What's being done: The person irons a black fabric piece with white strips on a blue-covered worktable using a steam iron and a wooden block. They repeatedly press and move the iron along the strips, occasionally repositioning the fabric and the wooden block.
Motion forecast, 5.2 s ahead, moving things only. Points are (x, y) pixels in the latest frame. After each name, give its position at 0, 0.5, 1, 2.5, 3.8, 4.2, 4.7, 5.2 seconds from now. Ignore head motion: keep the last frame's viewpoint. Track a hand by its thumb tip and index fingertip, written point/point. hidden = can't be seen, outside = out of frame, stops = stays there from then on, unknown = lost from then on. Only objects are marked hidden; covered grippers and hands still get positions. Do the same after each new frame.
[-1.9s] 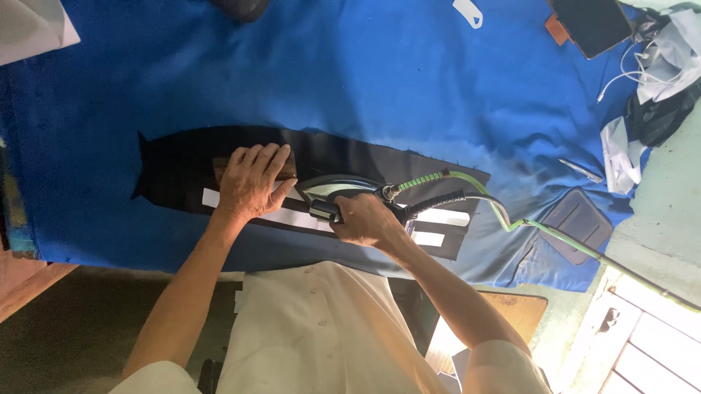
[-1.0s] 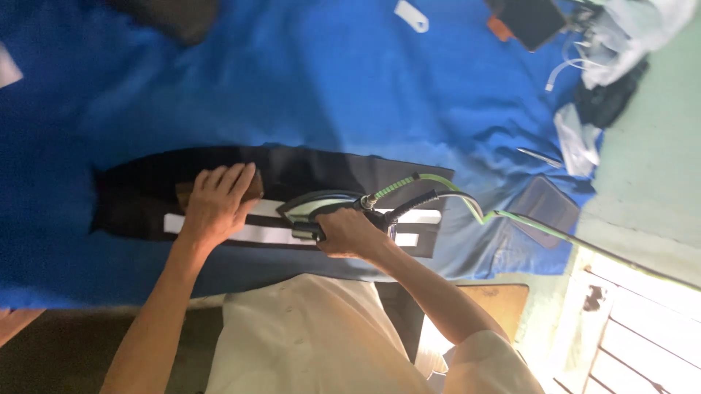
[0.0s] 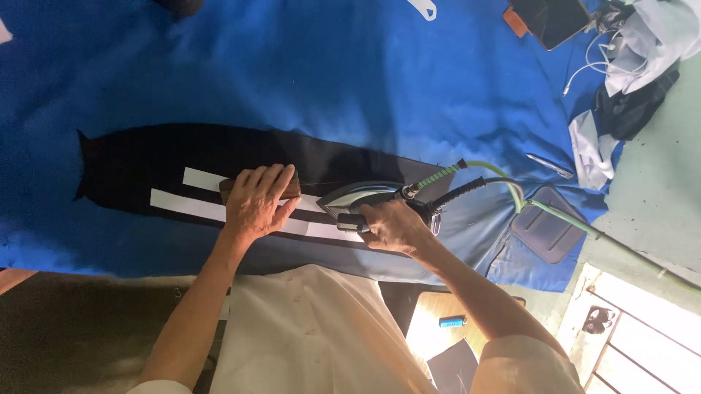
steam iron with green hose: (378, 208) (377, 205) (377, 204) (378, 204) (373, 202) (373, 200) (376, 198) (383, 178)
brown wooden block: (261, 187) (260, 186) (259, 187) (259, 187) (242, 173) (242, 172) (241, 171) (289, 197)
left hand: (297, 197)/(293, 168) (299, 197)/(293, 167) (297, 196)/(293, 167) (299, 196)/(293, 167) (281, 180)/(271, 150) (281, 178)/(273, 149) (281, 177)/(272, 147) (323, 211)/(331, 195)
right hand: (364, 229)/(369, 227) (364, 225)/(369, 223) (366, 224)/(370, 222) (365, 221)/(369, 218) (360, 222)/(364, 219) (361, 223)/(366, 217) (357, 220)/(364, 214) (367, 185)/(375, 181)

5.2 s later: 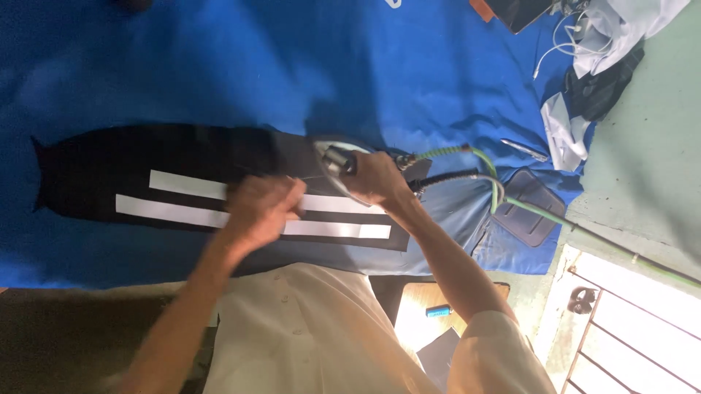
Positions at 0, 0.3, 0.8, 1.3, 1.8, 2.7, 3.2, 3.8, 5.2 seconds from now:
steam iron with green hose: (357, 171) (378, 154) (383, 173) (302, 164) (212, 138) (331, 163) (288, 162) (132, 136) (426, 178)
brown wooden block: (265, 196) (319, 202) (175, 73) (175, 73) (175, 73) (168, 64) (152, 62) (152, 62) (284, 155)
left hand: (299, 208)/(305, 190) (338, 218)/(355, 194) (269, 155)/(261, 127) (204, 189)/(203, 175) (148, 183)/(145, 166) (189, 78)/(182, 32) (175, 152)/(144, 109) (43, 104)/outside (303, 170)/(297, 136)
right hand: (341, 178)/(349, 174) (367, 154)/(384, 154) (357, 204)/(372, 182) (273, 201)/(293, 178) (167, 158)/(214, 150) (309, 194)/(333, 177) (268, 209)/(291, 180) (67, 158)/(135, 148) (393, 213)/(410, 190)

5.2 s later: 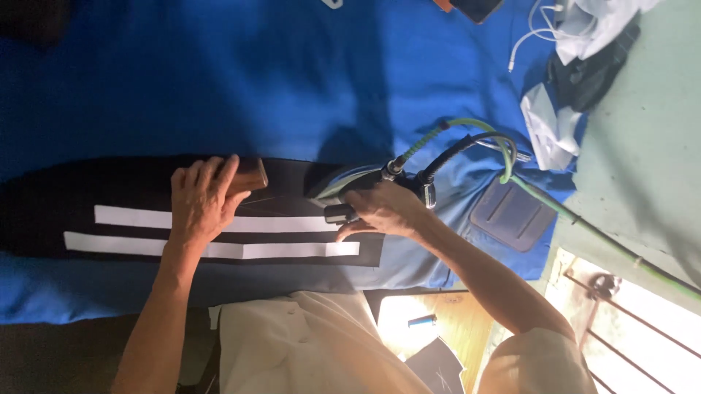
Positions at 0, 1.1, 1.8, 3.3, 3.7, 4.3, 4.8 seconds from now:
steam iron with green hose: (375, 196) (194, 179) (127, 184) (452, 201) (411, 291) (367, 273) (358, 268)
brown wooden block: (223, 178) (66, 118) (67, 97) (357, 190) (337, 144) (333, 135) (333, 135)
left hand: (250, 191)/(236, 157) (101, 130)/(59, 78) (97, 116)/(54, 67) (378, 203)/(396, 178) (369, 174)/(385, 144) (382, 217)/(370, 211) (370, 218)/(359, 219)
right hand: (338, 236)/(358, 209) (157, 226)/(191, 203) (33, 220)/(99, 182) (433, 194)/(449, 202) (407, 279)/(424, 283) (347, 262)/(352, 276) (336, 260)/(347, 278)

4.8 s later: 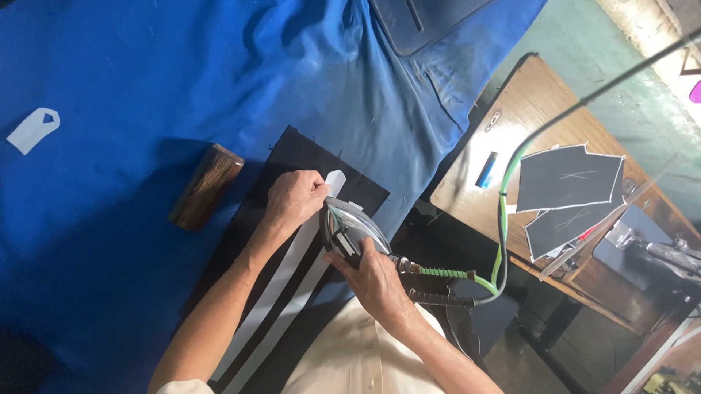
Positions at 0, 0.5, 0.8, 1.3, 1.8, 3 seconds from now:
steam iron with green hose: (355, 239) (359, 239) (360, 238) (362, 230) (358, 228) (316, 212)
brown wooden block: (206, 187) (206, 187) (206, 187) (206, 187) (206, 187) (179, 275)
left hand: (324, 185)/(319, 195) (320, 180)/(321, 192) (321, 180)/(321, 196) (322, 175)/(318, 190) (281, 154)/(273, 163) (195, 265)/(152, 260)
right hand: (329, 261)/(357, 255) (328, 258)/(354, 258) (329, 261)/(353, 260) (334, 245)/(358, 250) (331, 239)/(354, 245) (316, 246)/(322, 231)

